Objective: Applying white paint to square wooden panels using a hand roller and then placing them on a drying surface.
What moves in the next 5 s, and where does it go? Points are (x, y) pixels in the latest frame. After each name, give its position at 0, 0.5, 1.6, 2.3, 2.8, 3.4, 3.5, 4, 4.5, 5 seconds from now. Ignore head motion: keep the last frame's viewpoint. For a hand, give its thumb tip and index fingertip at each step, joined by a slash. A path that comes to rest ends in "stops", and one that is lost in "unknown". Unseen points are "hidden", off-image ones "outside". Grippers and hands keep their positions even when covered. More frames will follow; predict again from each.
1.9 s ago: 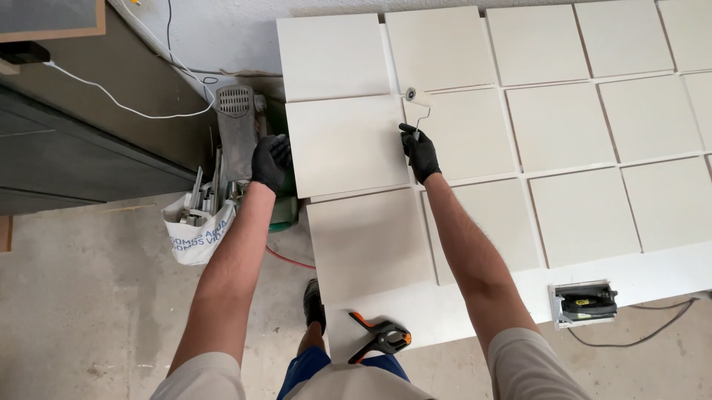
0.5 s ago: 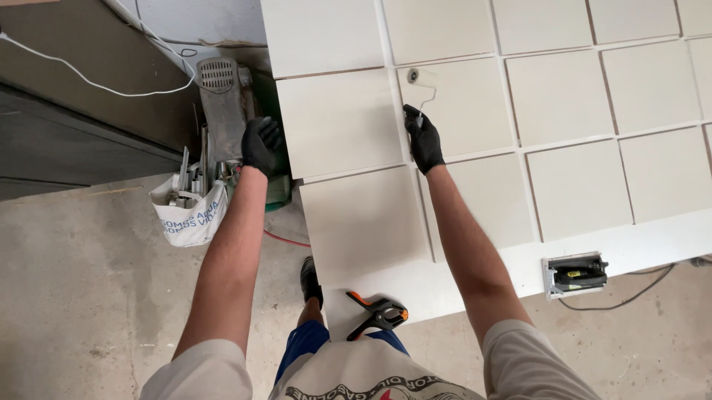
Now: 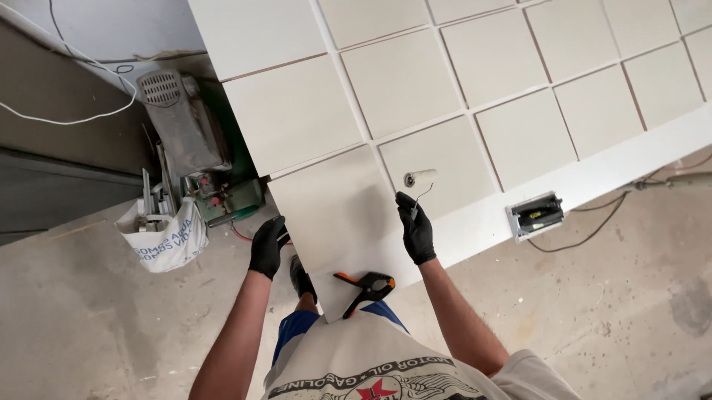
small white paint roller: (421, 188) (488, 264) outside outside outside outside outside outside outside outside
square white wooden panel: (333, 208) (332, 225) outside outside outside outside outside outside outside outside
left hand: (281, 217)/(285, 216) (286, 223)/(269, 220) outside outside outside outside outside outside outside outside
right hand: (401, 207)/(402, 194) (461, 279)/(466, 261) outside outside outside outside outside outside outside outside

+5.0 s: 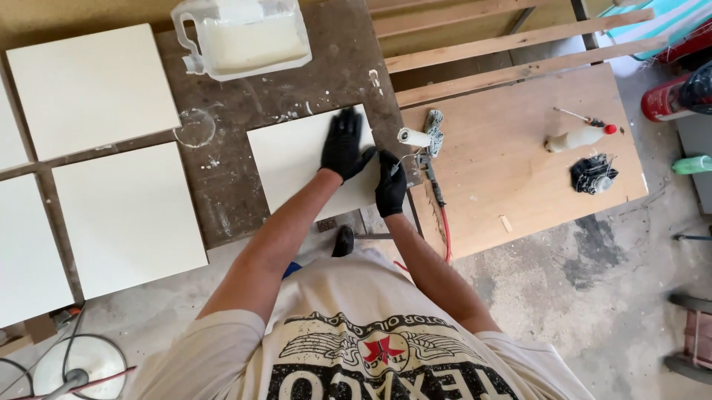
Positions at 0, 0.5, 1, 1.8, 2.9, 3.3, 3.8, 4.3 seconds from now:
small white paint roller: (413, 144) (414, 147) (412, 146) (410, 145) (376, 83) (367, 77) stops
left hand: (372, 151)/(356, 120) (297, 163)/(274, 127) (309, 178)/(292, 142) (319, 158)/(301, 121) (393, 154)/(369, 127) (361, 201)/(353, 161) (349, 213)/(347, 170) (326, 215)/(321, 176)
right hand: (388, 163)/(389, 152) (387, 162)/(385, 154) (385, 161)/(386, 153) (383, 158)/(382, 151) (372, 107)/(362, 109) (360, 109)/(356, 114) stops

